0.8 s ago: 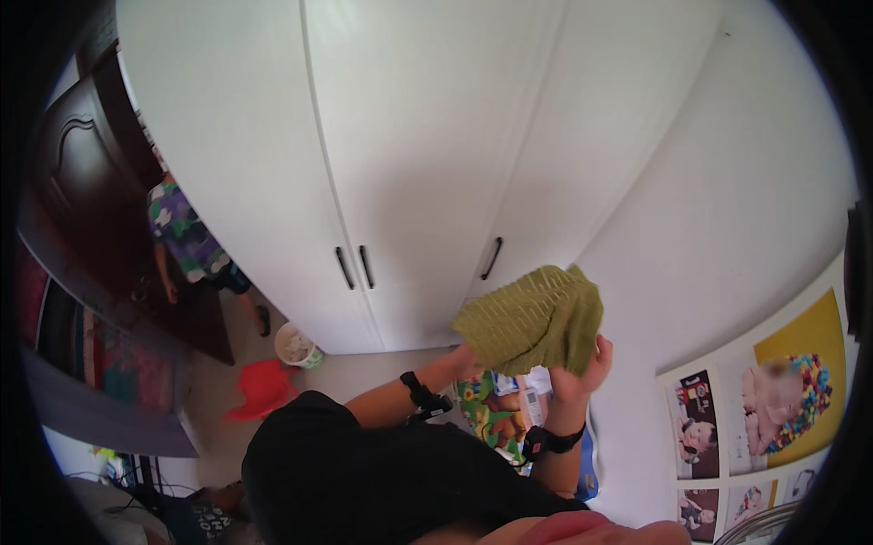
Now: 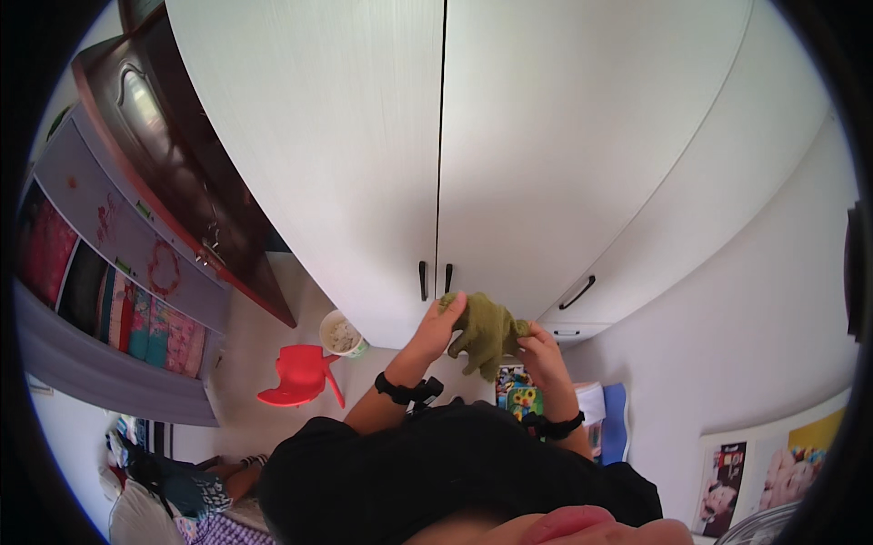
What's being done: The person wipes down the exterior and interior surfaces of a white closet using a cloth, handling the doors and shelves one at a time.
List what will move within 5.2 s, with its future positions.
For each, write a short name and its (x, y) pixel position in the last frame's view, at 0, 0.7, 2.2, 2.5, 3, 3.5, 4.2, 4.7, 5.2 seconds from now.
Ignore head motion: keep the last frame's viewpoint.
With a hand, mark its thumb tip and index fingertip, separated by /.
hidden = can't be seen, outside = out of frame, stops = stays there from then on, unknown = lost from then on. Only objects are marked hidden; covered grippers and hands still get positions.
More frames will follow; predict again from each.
olive green cloth: (483, 332) (485, 146) outside outside (394, 173) (166, 1) (381, 245) (431, 320) (371, 306)
left hand: (457, 292)/(474, 299) (519, 190)/(509, 168) outside unknown
right hand: (523, 336)/(516, 321) (561, 250)/(586, 220) (520, 243)/(571, 221) (514, 237)/(572, 221) (517, 238)/(565, 220) (519, 240)/(565, 220) (542, 260)/(555, 243) (421, 330)/(418, 319) (402, 311)/(396, 287)

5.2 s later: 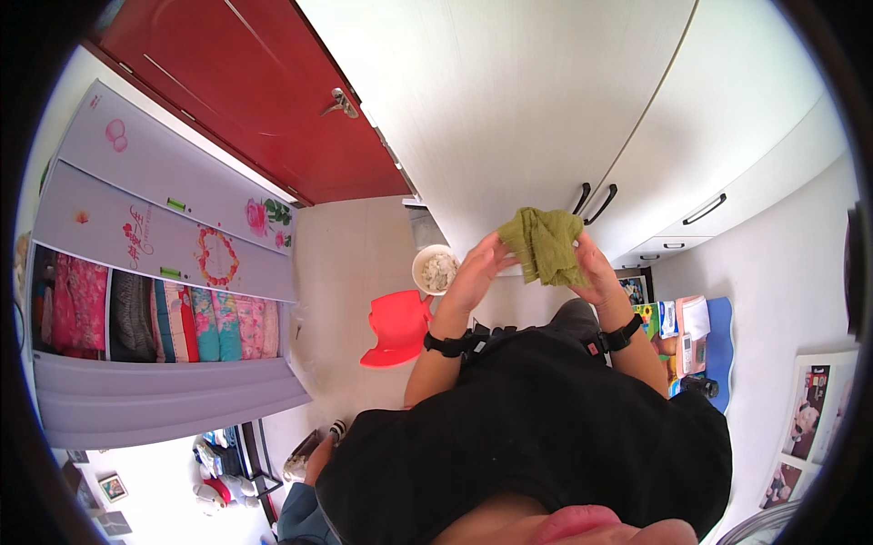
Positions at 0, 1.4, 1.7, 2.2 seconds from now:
olive green cloth: (544, 245) (616, 55) (501, 187) (583, 229)
left hand: (487, 244)/(506, 221) (393, 135)/(395, 126) (390, 137)/(394, 127) (492, 217)/(492, 206)
right hand: (590, 247)/(564, 218) (632, 52)/(621, 44) (500, 192)/(492, 180) (573, 238)/(569, 219)

